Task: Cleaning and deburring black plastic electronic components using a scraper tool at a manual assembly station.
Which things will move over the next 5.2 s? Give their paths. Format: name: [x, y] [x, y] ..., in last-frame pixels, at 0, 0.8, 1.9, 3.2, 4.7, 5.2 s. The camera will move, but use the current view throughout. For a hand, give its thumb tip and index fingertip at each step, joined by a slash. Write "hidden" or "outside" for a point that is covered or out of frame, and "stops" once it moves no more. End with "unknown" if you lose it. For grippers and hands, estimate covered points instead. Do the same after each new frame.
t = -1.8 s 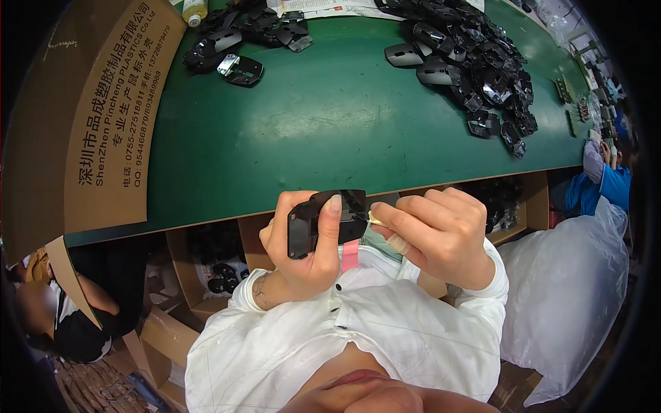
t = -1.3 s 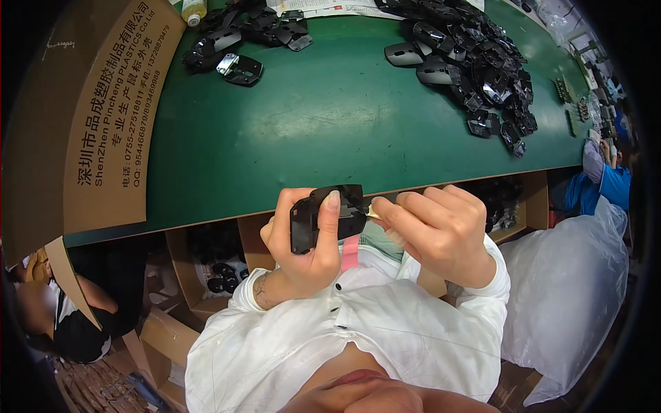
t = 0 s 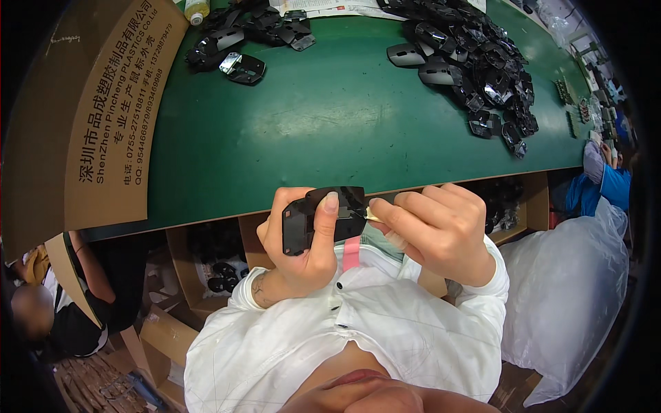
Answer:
black plastic mouse shell: [322, 218] [322, 232] [433, 71] hidden hidden hidden
black plastic mouse shell: [243, 68] [243, 68] [243, 68] [365, 216] [334, 218] [335, 220]
scraper with tape-wrapped handle: [373, 215] [376, 219] [469, 58] [397, 176] [395, 204] [394, 204]
left hand: [329, 199]/[319, 199] [328, 214]/[314, 208] [270, 87]/[240, 66] [375, 210]/[369, 170] [346, 204]/[340, 196] [346, 205]/[344, 196]
right hand: [385, 212]/[388, 204] [383, 220]/[386, 208] [448, 63]/[453, 60] [363, 200]/[387, 185] [392, 202]/[388, 191] [397, 203]/[387, 194]

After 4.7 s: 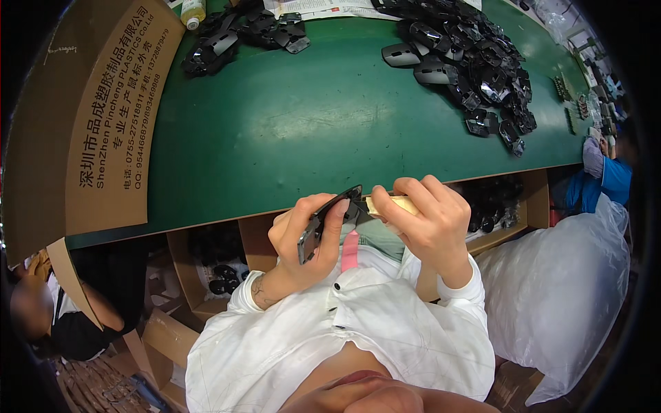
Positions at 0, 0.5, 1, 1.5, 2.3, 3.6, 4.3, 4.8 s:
black plastic mouse shell: [327, 221] [329, 223] [333, 216] [303, 216] [318, 221] [313, 232] [289, 225] [319, 219]
scraper with tape-wrapped handle: [390, 205] [390, 206] [385, 199] [386, 211] [373, 211] [364, 212] [393, 174] [387, 205]
left hand: [341, 207]/[335, 198] [341, 207]/[338, 198] [332, 213]/[327, 198] [316, 198]/[314, 206] [329, 206]/[330, 209] [329, 218]/[322, 207] [301, 206]/[299, 210] [334, 207]/[333, 213]
right hand: [388, 203]/[383, 193] [393, 204]/[382, 195] [403, 185]/[390, 173] [378, 214]/[380, 204] [382, 211]/[374, 208] [373, 217]/[373, 207] [394, 180]/[395, 169] [347, 220]/[357, 207]

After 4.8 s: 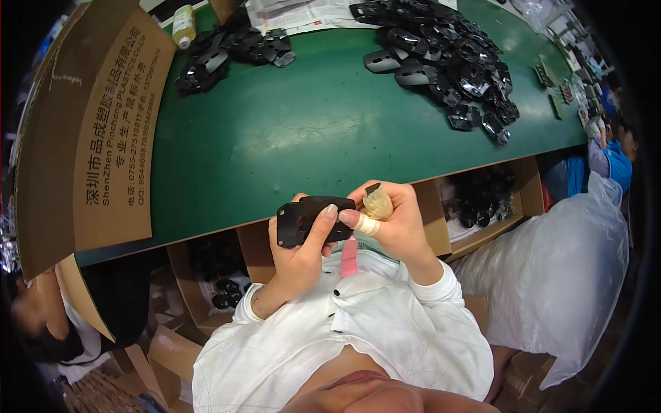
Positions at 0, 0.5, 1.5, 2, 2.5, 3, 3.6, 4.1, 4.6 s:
black plastic mouse shell: [315, 220] [395, 142] hidden hidden hidden hidden hidden hidden hidden
scraper with tape-wrapped handle: [377, 202] [445, 153] [468, 110] hidden hidden hidden hidden hidden hidden
left hand: [329, 208]/[328, 214] [321, 217]/[323, 193] [319, 211]/[325, 199] [353, 236]/[360, 225] [364, 262]/[371, 254] [361, 256]/[366, 250] unknown
right hand: [341, 219]/[350, 207] [417, 148]/[423, 146] [468, 107]/[471, 110] [475, 114]/[475, 119] [477, 115]/[476, 123] [464, 106]/[463, 115] [485, 115]/[481, 118] stops

